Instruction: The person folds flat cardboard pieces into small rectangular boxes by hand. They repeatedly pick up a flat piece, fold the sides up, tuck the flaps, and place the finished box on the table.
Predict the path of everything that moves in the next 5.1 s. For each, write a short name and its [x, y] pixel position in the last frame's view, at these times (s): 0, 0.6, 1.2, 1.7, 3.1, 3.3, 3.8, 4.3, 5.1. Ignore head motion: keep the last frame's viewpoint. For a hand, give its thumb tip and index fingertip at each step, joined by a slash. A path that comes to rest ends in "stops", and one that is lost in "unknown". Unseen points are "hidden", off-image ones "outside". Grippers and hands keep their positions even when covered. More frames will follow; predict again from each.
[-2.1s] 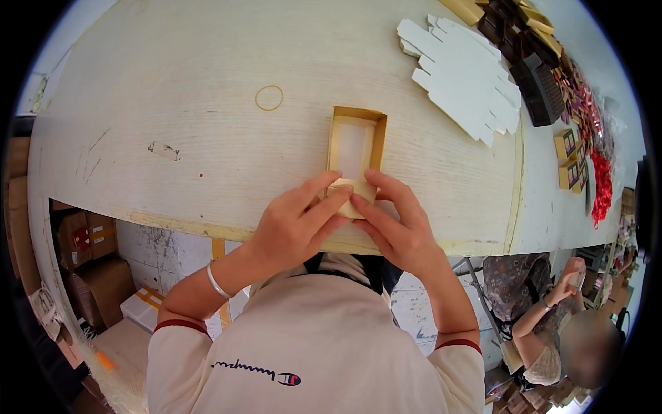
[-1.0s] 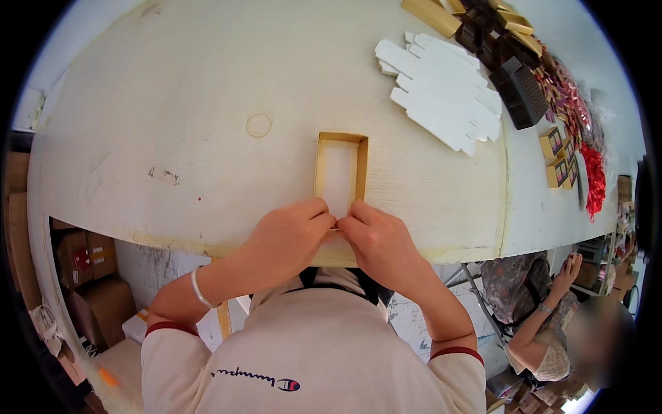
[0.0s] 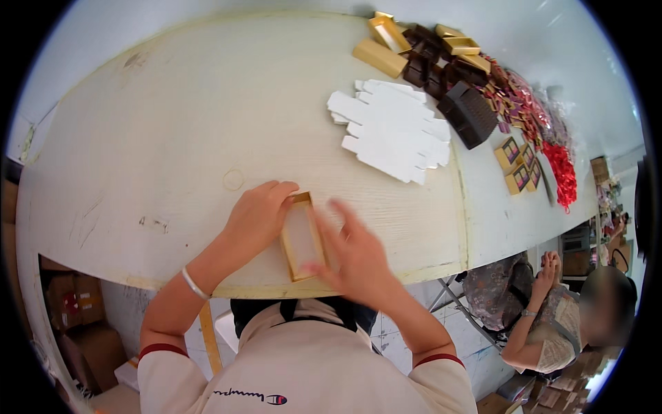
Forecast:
gold rectangular cardboard box: [303, 236] [465, 41] [425, 23] [425, 23] hidden hidden hidden hidden hidden
white and gold cardboard box blank: [391, 128] [391, 128] [415, 121] [397, 131] [294, 236] [288, 236] [297, 231] [335, 244] [335, 240]
left hand: [291, 199]/[291, 197] [311, 148]/[307, 97] [323, 231]/[328, 216] [319, 260]/[321, 246] [281, 271]/[285, 261] [276, 269]/[282, 261] [289, 256]/[287, 253] [312, 261]/[306, 239] [325, 275]/[331, 268]
right hand: [305, 263]/[312, 209] [468, 108]/[499, 55] [422, 162]/[424, 152] [410, 173]/[411, 164] [303, 272]/[303, 260] [299, 270]/[298, 259] [312, 259]/[310, 255] [317, 275]/[318, 242] [345, 271]/[340, 261]

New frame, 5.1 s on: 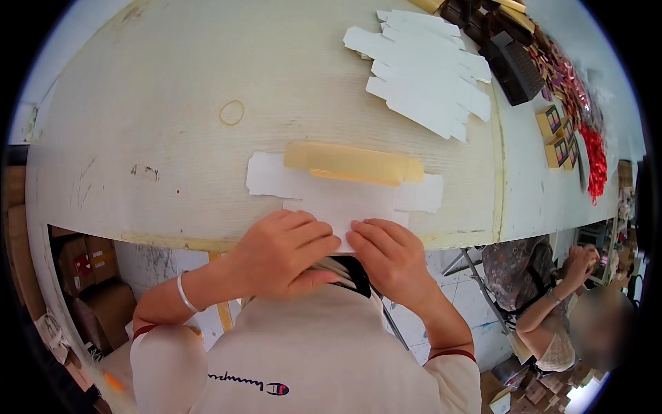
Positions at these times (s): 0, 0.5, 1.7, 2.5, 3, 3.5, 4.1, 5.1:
white and gold cardboard box blank: [346, 194] [321, 180] [287, 233] [306, 214] [322, 199] [350, 177] [361, 164] [316, 190]
left hand: [324, 256]/[334, 245] [311, 218]/[316, 203] [264, 224]/[272, 217] [268, 266]/[262, 251] [302, 263]/[304, 252] [358, 241]/[351, 234] [356, 225]/[362, 209] [312, 252]/[321, 232]
right hand: [359, 249]/[352, 232] [346, 222]/[346, 202] [317, 260]/[304, 250] [316, 274]/[322, 267] [323, 262]/[326, 257] [381, 225]/[389, 220] [390, 216]/[386, 210] [334, 244]/[337, 236]

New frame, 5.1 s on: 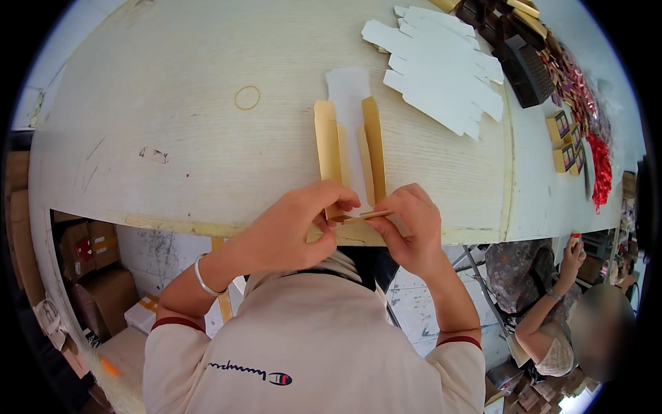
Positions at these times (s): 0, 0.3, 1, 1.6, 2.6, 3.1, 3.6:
white and gold cardboard box blank: [354, 164] [354, 152] [370, 155] [399, 148] [395, 147] [383, 134] [383, 129]
left hand: [346, 228]/[357, 207] [340, 216]/[348, 204] [362, 217]/[365, 206] [384, 209]/[389, 191] [388, 202]/[397, 190] [370, 173]/[374, 168] [375, 183]/[374, 172]
right hand: [369, 220]/[375, 210] [364, 213]/[372, 200] [383, 210]/[392, 197] [396, 206]/[400, 178] [412, 203]/[403, 192] [393, 185]/[384, 173] [393, 179]/[394, 172]

